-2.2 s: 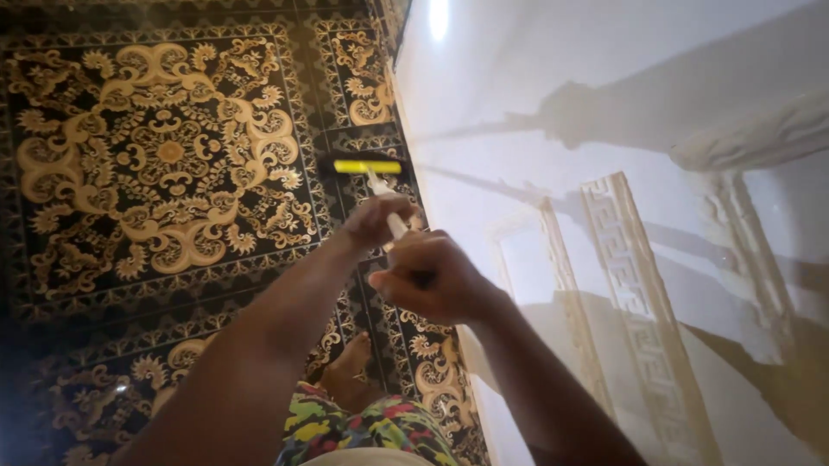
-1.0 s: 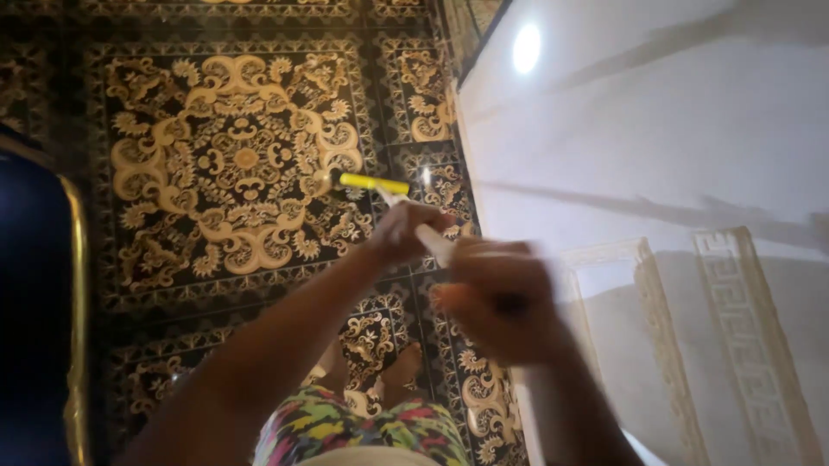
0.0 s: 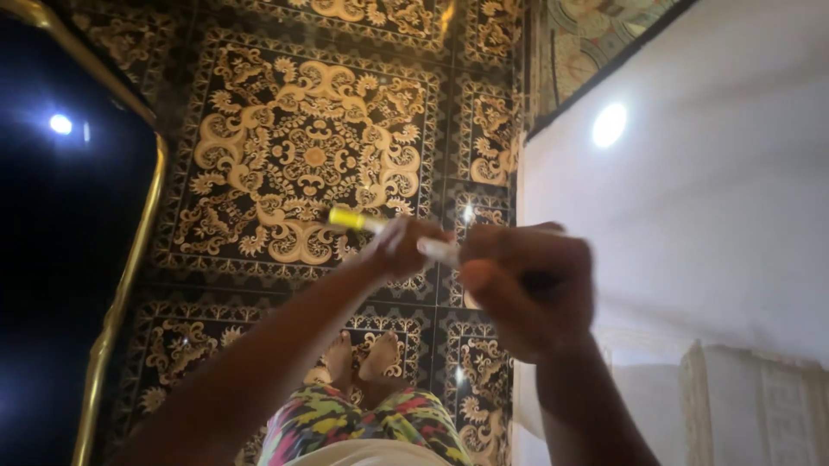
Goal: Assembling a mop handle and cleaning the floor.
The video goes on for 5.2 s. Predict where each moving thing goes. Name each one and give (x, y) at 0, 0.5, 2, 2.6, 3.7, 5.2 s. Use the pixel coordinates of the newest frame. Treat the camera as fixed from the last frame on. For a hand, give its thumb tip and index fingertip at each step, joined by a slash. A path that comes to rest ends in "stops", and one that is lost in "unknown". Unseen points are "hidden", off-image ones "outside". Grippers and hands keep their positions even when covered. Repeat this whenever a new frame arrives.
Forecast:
broom with yellow head and pale handle: (426, 246) (378, 239) outside (24, 115) outside (134, 38)
left hand: (438, 241)/(444, 245) (402, 246)/(395, 254) (143, 153)/(152, 163) (139, 135)/(132, 146) outside (236, 86)/(241, 93)
right hand: (470, 268)/(489, 301) (376, 259)/(411, 272) outside outside outside outside

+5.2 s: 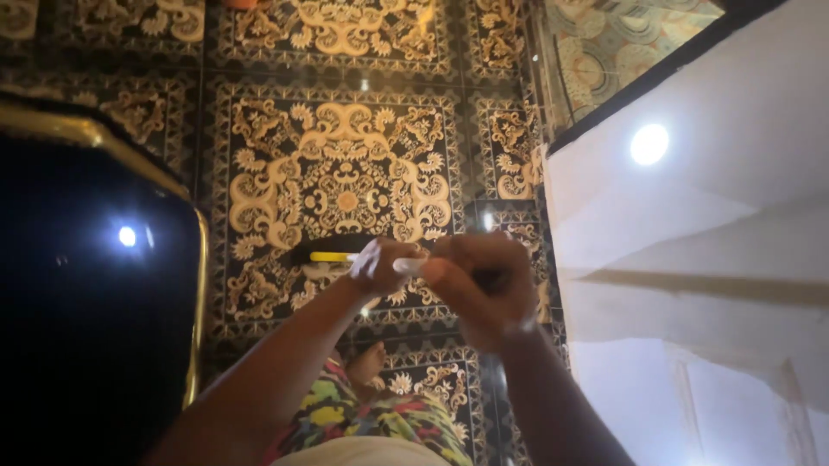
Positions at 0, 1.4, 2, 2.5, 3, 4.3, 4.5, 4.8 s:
broom with yellow head and pale handle: (402, 265) (426, 120) (555, 158) (608, 121) (610, 84) (703, 74) (738, 77) (803, 80)
left hand: (428, 246)/(429, 248) (452, 146)/(435, 153) (549, 180)/(549, 184) (584, 143)/(570, 153) (571, 129)/(580, 132) (659, 113)/(650, 112) (695, 104)/(678, 109) (735, 121)/(730, 127)
right hand: (432, 271)/(472, 298) (415, 104)/(448, 118) (650, 101)/(676, 133) (691, 112)/(700, 111) (705, 1)/(728, 29) (784, 52)/(813, 63) (827, 75)/outside outside

